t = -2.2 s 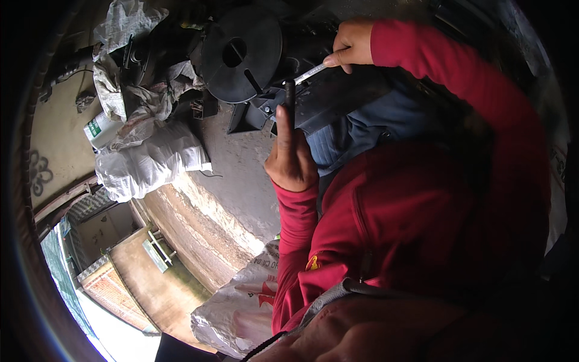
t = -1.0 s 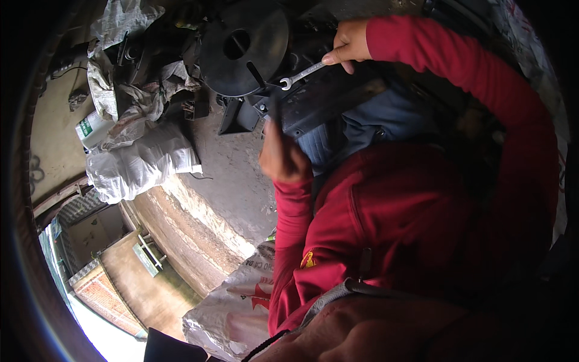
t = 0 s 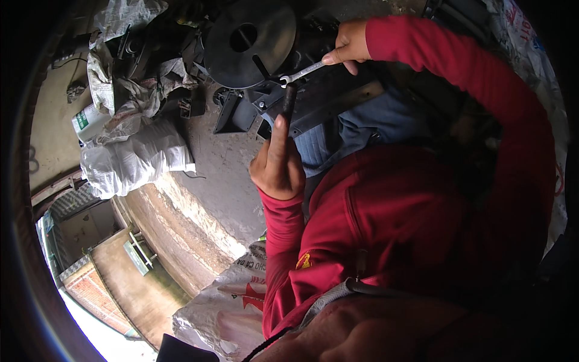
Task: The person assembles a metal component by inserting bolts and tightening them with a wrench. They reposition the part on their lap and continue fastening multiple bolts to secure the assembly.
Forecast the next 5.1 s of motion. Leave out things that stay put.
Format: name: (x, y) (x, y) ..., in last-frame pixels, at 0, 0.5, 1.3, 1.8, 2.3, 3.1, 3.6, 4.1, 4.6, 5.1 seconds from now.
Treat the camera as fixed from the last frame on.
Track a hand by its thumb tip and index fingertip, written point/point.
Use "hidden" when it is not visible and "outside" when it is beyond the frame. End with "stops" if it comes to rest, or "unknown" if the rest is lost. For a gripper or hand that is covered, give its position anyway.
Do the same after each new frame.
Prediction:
black metal assembly with slotted disc: (289, 60) (289, 60) (289, 60) (270, 65) (274, 62) (276, 60) (277, 61) (282, 62) (279, 59) (274, 66)
silver combination wrench: (313, 68) (309, 70) (347, 8) outside outside outside outside outside outside outside
black threaded rod: (288, 110) (282, 120) (286, 116) (342, 139) stops
left hand: (279, 142)/(270, 118) (291, 122)/(280, 97) (288, 132)/(279, 118) (288, 110)/(270, 106) (295, 77)/(285, 73) (298, 81)/(290, 72) (299, 80)/(289, 77) (295, 84)/(285, 80) (302, 71)/(289, 79) (296, 80)/(284, 82)
right hand: (319, 65)/(357, 71) (316, 67)/(356, 73) (370, 22)/(359, 31) (336, 6)/(331, 21) (341, 7)/(332, 20) (343, 7)/(332, 20) (346, 8)/(336, 21) (346, 9)/(340, 23) (343, 7)/(338, 21) (338, 10)/(330, 25)

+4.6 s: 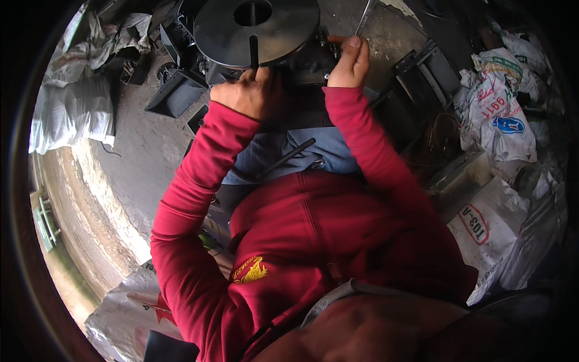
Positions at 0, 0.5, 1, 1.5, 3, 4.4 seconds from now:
black metal assembly with slotted disc: (270, 56) (261, 60) stops
left hand: (278, 77)/(262, 79) (268, 84)/(256, 81) (266, 84)/(258, 76) (266, 86)/(262, 80) (261, 90)/(257, 82) (258, 88)/(262, 77)

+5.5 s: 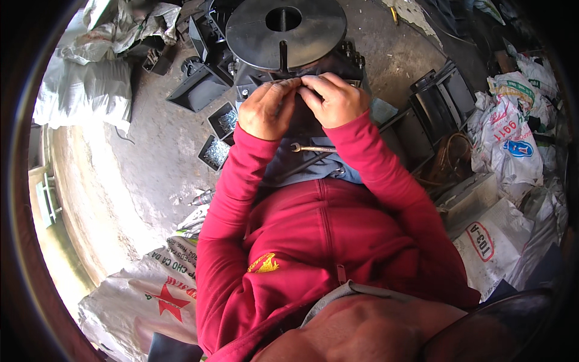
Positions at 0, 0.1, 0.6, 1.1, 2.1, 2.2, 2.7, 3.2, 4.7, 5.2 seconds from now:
black metal assembly with slotted disc: (294, 62) (293, 61) (295, 79) (293, 87) (294, 63) (292, 62) (288, 65) (291, 64) (292, 64) (297, 63)
black threaded rod: (306, 165) (306, 165) (306, 165) (306, 165) (283, 100) (272, 99) (283, 96) (267, 103) (289, 102) (275, 99)
left hand: (290, 94)/(295, 82) (282, 99)/(285, 84) (160, 329)/(141, 303) (294, 165)/(287, 159) (273, 121)/(277, 92) (269, 121)/(272, 90) (273, 120)/(276, 90) (261, 119)/(265, 89) (275, 118)/(282, 89) (261, 117)/(271, 86)
right hand: (303, 90)/(306, 80) (302, 89)/(306, 82) (301, 87)/(308, 82) (299, 88)/(305, 80) (301, 89)/(305, 84) (300, 87)/(303, 81) (300, 86)/(304, 80) (338, 85)/(367, 49) (330, 98)/(349, 44) (332, 96)/(352, 44)

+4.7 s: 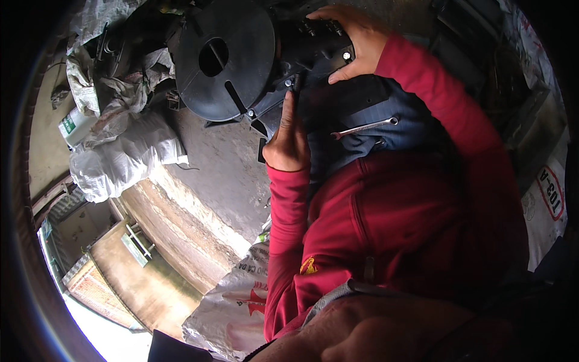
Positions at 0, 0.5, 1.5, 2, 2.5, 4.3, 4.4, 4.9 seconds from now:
black metal assembly with slotted disc: (271, 68) (275, 63) (276, 65) (278, 63) (281, 75) (276, 4) (282, 21) (313, 62)
silver combination wrench: (365, 128) (365, 128) (365, 128) (365, 128) (373, 122) hidden hidden (292, 139)
black threaded rod: (296, 100) (278, 107) (269, 115) (290, 103) (357, 127) hidden hidden hidden
left hand: (290, 123)/(278, 97) (274, 131)/(262, 104) (276, 126)/(263, 101) (284, 122)/(277, 93) (345, 132)/(342, 119) (279, 144)/(286, 149) (285, 150)/(285, 155) (287, 142)/(286, 148)
right hand: (334, 75)/(314, 12) (336, 72)/(317, 10) (336, 73)/(317, 12) (336, 73)/(317, 12) (331, 70)/(310, 11) outside outside (373, 93)/(357, 94)

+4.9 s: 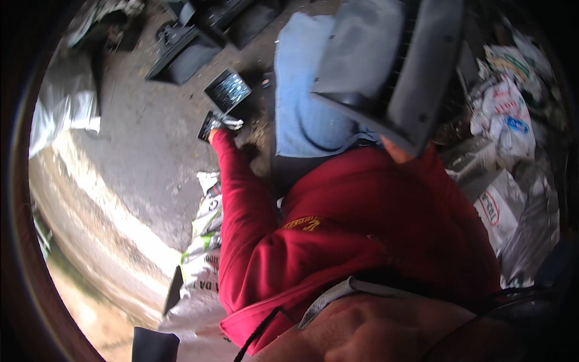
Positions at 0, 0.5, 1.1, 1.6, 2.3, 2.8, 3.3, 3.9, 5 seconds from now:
black metal assembly with slotted disc: (394, 63) (384, 71) (390, 74) (388, 97) (368, 99) (370, 97) (363, 92) (377, 88) (383, 98)
silver combination wrench: (229, 121) (239, 126) (239, 126) (239, 126) (239, 126) (222, 115) (210, 123) (329, 130) (305, 151)
left hand: (223, 123)/(219, 130) (250, 130)/(253, 108) (336, 126)/(333, 113) (303, 112)/(305, 98) (218, 112)/(224, 99) (231, 117)/(221, 127) (224, 127)/(217, 132) (370, 182)/(361, 175) (363, 157)/(352, 139)
right hand: (408, 111)/(390, 105) (381, 105)/(349, 104) (401, 13)/outside (416, 77)/(431, 49) (374, 106)/(381, 88) (383, 103)/(389, 85) (378, 101)/(382, 82) (380, 116)/(354, 131) (403, 99)/(416, 82)

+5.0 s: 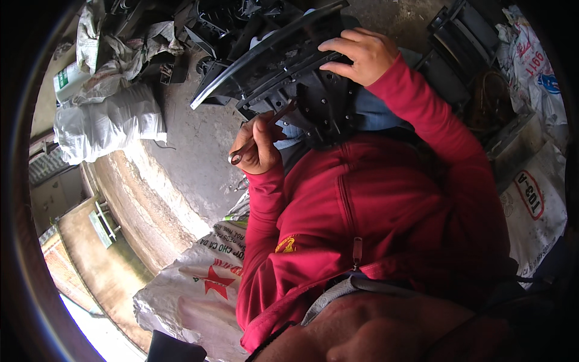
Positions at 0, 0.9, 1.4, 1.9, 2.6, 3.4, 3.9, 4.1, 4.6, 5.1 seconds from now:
silver combination wrench: (261, 132) (304, 118) (294, 115) (268, 134) (281, 107) (283, 95) (283, 117) (287, 121) (293, 120) (284, 117)
left hand: (263, 120)/(269, 112) (308, 116)/(309, 103) (302, 105)/(300, 101) (286, 106)/(295, 106) (298, 104)/(291, 92) (286, 90)/(282, 75) (278, 104)/(285, 79) (284, 106)/(285, 80) (294, 103)/(284, 78) (289, 106)/(285, 82)
right hand: (324, 66)/(322, 46) (319, 69)/(321, 51) (319, 66)/(320, 48) (337, 71)/(338, 52) (336, 84)/(322, 71) (311, 88)/(302, 74) stops

